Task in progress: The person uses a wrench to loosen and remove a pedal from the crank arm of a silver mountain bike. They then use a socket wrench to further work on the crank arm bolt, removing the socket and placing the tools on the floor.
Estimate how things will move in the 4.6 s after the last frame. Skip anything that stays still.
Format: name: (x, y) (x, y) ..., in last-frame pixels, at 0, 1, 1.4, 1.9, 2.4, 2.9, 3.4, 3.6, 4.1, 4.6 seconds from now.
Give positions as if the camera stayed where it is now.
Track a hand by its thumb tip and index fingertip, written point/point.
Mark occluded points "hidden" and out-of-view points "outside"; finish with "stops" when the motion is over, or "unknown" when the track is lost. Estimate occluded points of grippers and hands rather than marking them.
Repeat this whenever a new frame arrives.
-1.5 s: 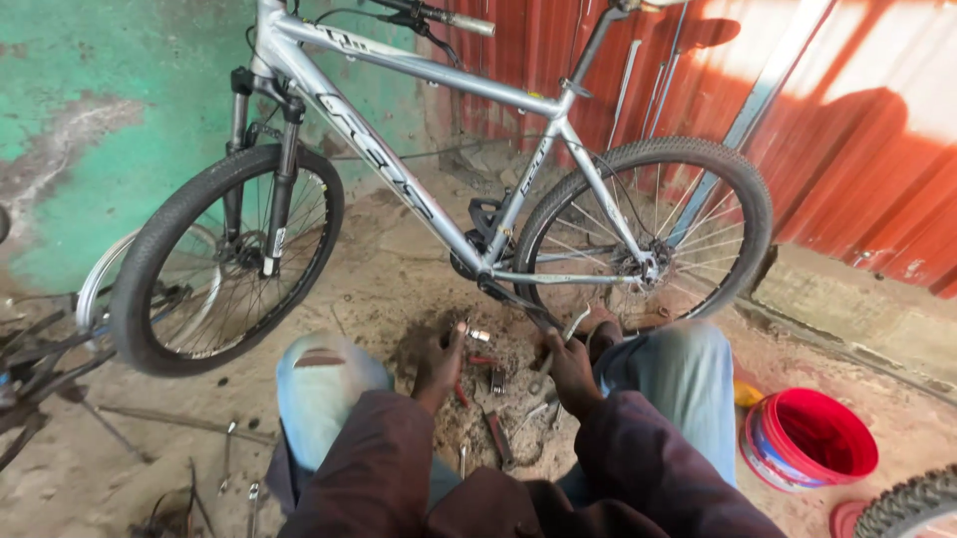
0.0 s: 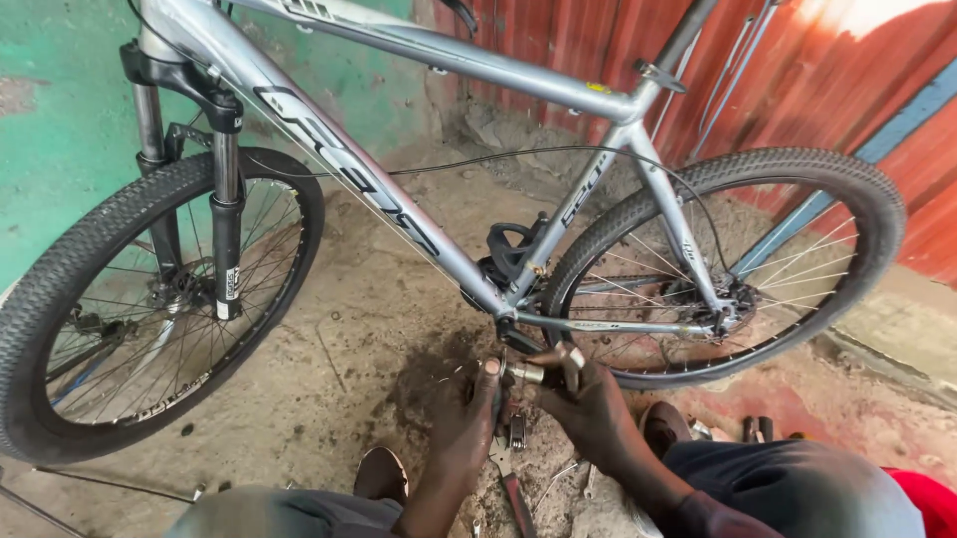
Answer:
silver combination wrench: (573, 360) (570, 360) (549, 369) (541, 400) (516, 383) (504, 392) (506, 401) (542, 403) (501, 403) (552, 384)
black-handled socket wrench: (498, 392) (509, 401) (455, 386) (483, 390) (473, 380) (484, 399) (485, 407) (474, 431) (438, 367) hidden
silver crank puller: (526, 371) (539, 375) (501, 363) (501, 390) (516, 349) (510, 363) (510, 371) (516, 426) (473, 359) (524, 429)
left hand: (496, 375)/(491, 385) (509, 386)/(494, 369) (473, 370)/(458, 368) (512, 390)/(498, 375) (486, 368)/(497, 358) (462, 363)/(494, 368) (459, 367)/(484, 381) (486, 386)/(508, 404) (450, 352)/(460, 370) (508, 403)/(511, 395)
right hand: (529, 394)/(530, 370) (530, 388)/(539, 380) (549, 402)/(548, 410) (554, 415)/(561, 443) (520, 403)/(508, 419) (513, 408)/(515, 456) (512, 411)/(518, 454) (541, 409)/(540, 418) (517, 423)/(501, 423) (566, 346)/(564, 349)

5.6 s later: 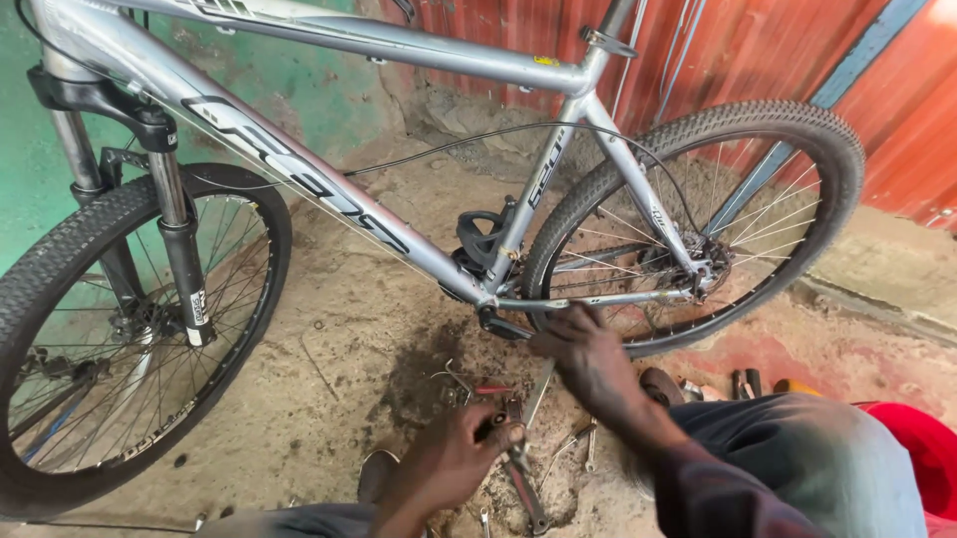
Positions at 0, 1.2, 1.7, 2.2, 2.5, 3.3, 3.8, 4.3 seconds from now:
silver combination wrench: (540, 389) (518, 405) (485, 401) (519, 374) (481, 420) (521, 363) (539, 364) (527, 396)
black-handled socket wrench: hidden (464, 399) (427, 367) (442, 397) (439, 399) (430, 405) (441, 397) hidden
silver crank puller: (513, 444) (498, 431) (452, 358) (472, 396) (488, 377) (467, 388) (486, 412) (498, 438)
left hand: (509, 424)/(489, 423) (479, 397)/(472, 388) (445, 362)/(421, 343) (465, 389)/(448, 382) (455, 367)/(473, 366) (439, 368)/(449, 375) (460, 382)/(461, 380) (475, 399)/(481, 407)
right hand: (533, 354)/(532, 359) (533, 394)/(547, 389) (516, 430)/(522, 414) (556, 347)/(547, 342) (478, 453)/(472, 465) (557, 354)/(553, 345) (602, 311)/(591, 324) (558, 345)/(551, 353)

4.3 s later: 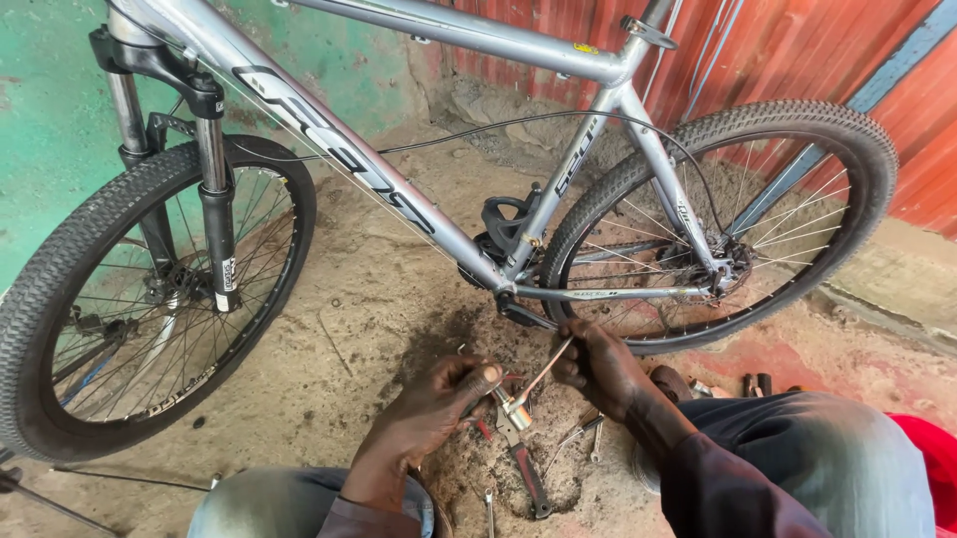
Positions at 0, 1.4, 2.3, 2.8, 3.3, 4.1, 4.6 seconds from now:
silver combination wrench: (541, 374) (532, 352) (530, 362) (536, 381) (540, 395) (547, 381) (524, 383)
silver crank puller: (513, 411) (491, 380) (479, 389) (483, 395) (502, 421) (531, 425) (509, 345)
left hand: (492, 373)/(497, 382) (477, 368)/(475, 355) (464, 366)/(462, 378) (474, 372)/(467, 373) (500, 396)/(493, 397) (510, 388)/(503, 380) (477, 345)/(457, 318)
right hand: (574, 326)/(567, 333) (569, 313)/(552, 315) (558, 364)/(559, 346) (569, 349)/(573, 364) (558, 363)/(569, 375) (546, 352)/(541, 345) (516, 401)/(507, 406)

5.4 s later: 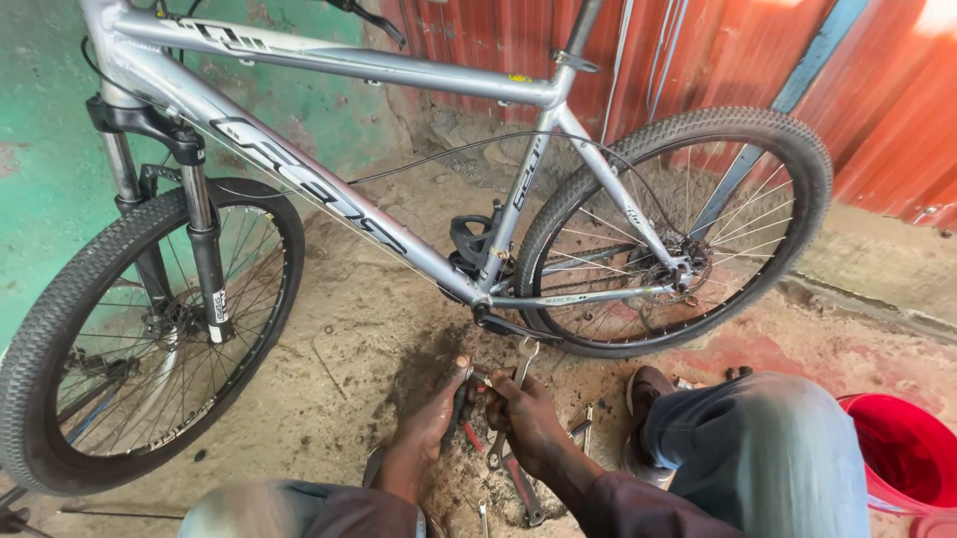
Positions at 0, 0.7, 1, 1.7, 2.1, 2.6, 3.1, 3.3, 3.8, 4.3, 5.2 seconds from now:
silver combination wrench: (514, 389) (542, 375) (506, 369) (428, 356) (409, 337) (405, 329) (419, 334) (426, 335) (436, 341) (436, 349) hidden
black-handled socket wrench: (458, 407) (454, 420) (472, 399) (420, 350) (400, 339) (396, 336) (407, 341) (413, 341) (423, 347) (423, 353) (481, 411)
silver crank puller: (484, 380) (474, 369) (498, 358) (427, 321) (396, 299) (391, 293) (407, 296) (413, 298) (426, 303) (427, 312) hidden
black crank arm: (511, 327) (511, 327) (511, 327) (523, 371) (507, 346) (451, 336) (477, 388) (489, 361) (489, 342) (484, 336) (467, 331)
left hand: (465, 369)/(472, 384) (448, 366)/(466, 382) (470, 347)/(484, 367) (400, 324)/(416, 332) (370, 310)/(388, 317) (359, 302)/(375, 306) (379, 304)/(392, 309) (385, 304)/(397, 310) (398, 310)/(408, 316) (402, 318)/(414, 323) (489, 359)/(500, 372)
right hand: (499, 380)/(495, 383) (532, 381)/(511, 387) (490, 376)/(494, 362) (531, 367)/(523, 372) (506, 343)/(512, 342) (464, 339)/(450, 317) (474, 395)/(483, 388) (483, 371)/(490, 372) (475, 354)/(485, 355) (469, 348)/(486, 353) (505, 380)/(498, 378)

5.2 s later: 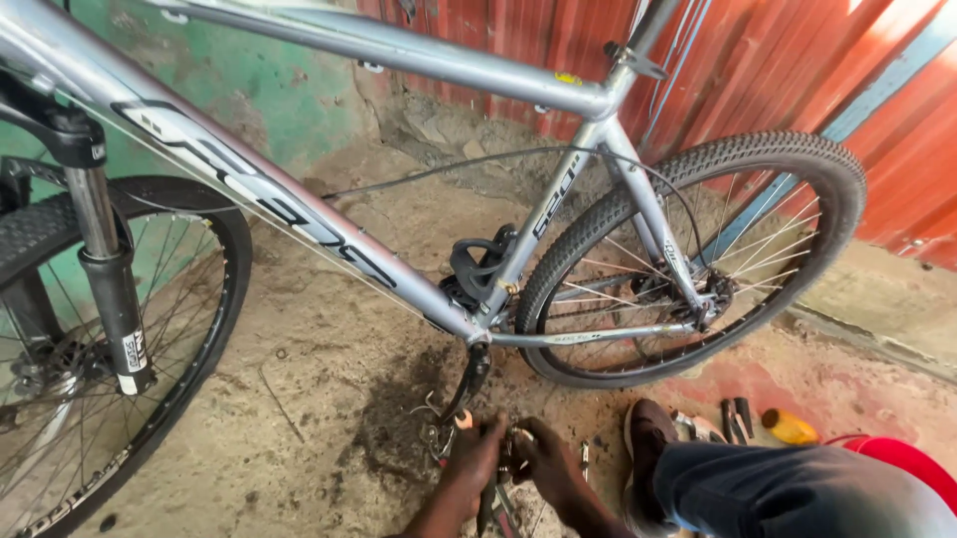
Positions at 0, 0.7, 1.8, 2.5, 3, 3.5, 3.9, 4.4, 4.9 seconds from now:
silver combination wrench: hidden hidden hidden hidden hidden (488, 482) (498, 471) (506, 466) (516, 508)
black-handled socket wrench: (490, 481) (531, 492) (527, 507) (524, 474) (558, 476) (535, 464) (537, 453) (547, 435) (544, 458)
silver crank puller: hidden hidden hidden hidden (509, 430) (504, 409) (513, 406) hidden hidden
left hand: (498, 415)/(511, 429) (528, 483)/(531, 474) (517, 487)/(528, 483) (509, 436)/(511, 462) (506, 436)/(512, 423) (488, 400)/(495, 404) (507, 402)/(509, 407) (514, 406)/(518, 398) (502, 430)/(515, 435)
right hand: (513, 433)/(503, 429) (543, 482)/(549, 465) (529, 493)/(522, 496) (525, 467)/(528, 465) (542, 449)/(536, 448) (525, 426)/(507, 427) (525, 426)/(527, 411) (519, 425)/(515, 429) (515, 455)/(513, 456)

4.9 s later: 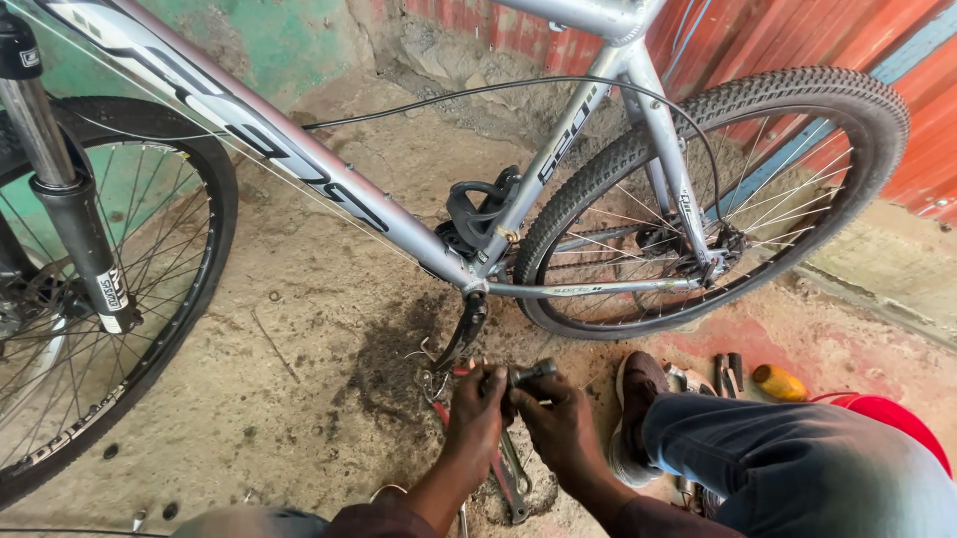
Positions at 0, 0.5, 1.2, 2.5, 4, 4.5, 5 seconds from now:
silver combination wrench: (510, 448) (492, 476) (443, 438) (446, 425) hidden hidden hidden
black-handled socket wrench: (541, 400) hidden hidden hidden (710, 339) hidden hidden
silver crank puller: hidden hidden (458, 383) (465, 378) hidden hidden (329, 345)
left hand: (499, 371)/(511, 377) (473, 395)/(498, 413) (439, 379)/(451, 384) (448, 367)/(458, 366) (480, 345)/(481, 349) (444, 309)/(443, 314) (317, 339)/(315, 345)
right hand: (511, 396)/(508, 397) (503, 411)/(484, 422) (545, 482)/(542, 478) (549, 423)/(548, 428) (718, 358)/(706, 353) (729, 425)/(727, 424) (722, 316)/(709, 317)

